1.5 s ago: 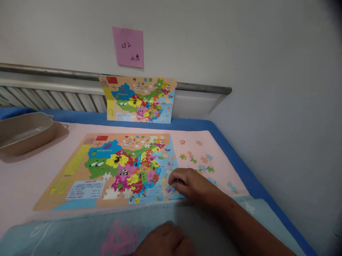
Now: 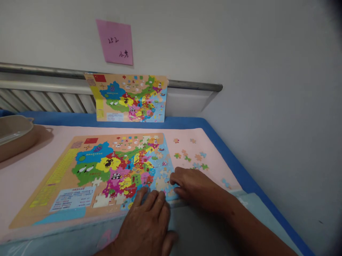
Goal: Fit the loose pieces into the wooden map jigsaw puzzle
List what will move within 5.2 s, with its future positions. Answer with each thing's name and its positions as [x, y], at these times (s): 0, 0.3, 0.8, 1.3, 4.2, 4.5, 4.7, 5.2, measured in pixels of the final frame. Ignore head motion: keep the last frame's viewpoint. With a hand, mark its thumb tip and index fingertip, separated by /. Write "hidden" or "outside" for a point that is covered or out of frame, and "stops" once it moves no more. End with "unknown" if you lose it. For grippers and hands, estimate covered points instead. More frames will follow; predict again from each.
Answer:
light blue puzzle piece with pink patch: [173, 188] [172, 189] [172, 189] [172, 190] [163, 190] stops
right hand: [178, 189]/[174, 187] [176, 190]/[171, 187] [176, 190]/[172, 186] [179, 190]/[172, 188] [165, 193]/[168, 193] stops

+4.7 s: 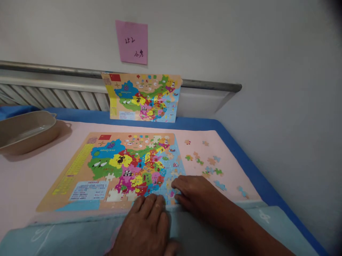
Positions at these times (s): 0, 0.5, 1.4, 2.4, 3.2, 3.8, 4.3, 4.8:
light blue puzzle piece with pink patch: [174, 193] [173, 193] [172, 194] [172, 201] [172, 198] stops
left hand: [182, 237]/[163, 218] [176, 239]/[164, 218] [176, 241]/[165, 218] [176, 242]/[166, 218] [177, 233]/[169, 215] [180, 235]/[169, 216] [180, 220]/[167, 208] [175, 215]/[169, 214]
right hand: [178, 197]/[178, 195] [177, 195]/[178, 195] [176, 198]/[176, 196] [180, 201]/[177, 206] [179, 200]/[176, 206] [184, 196]/[184, 204] [183, 195]/[184, 201] [180, 181]/[182, 188]

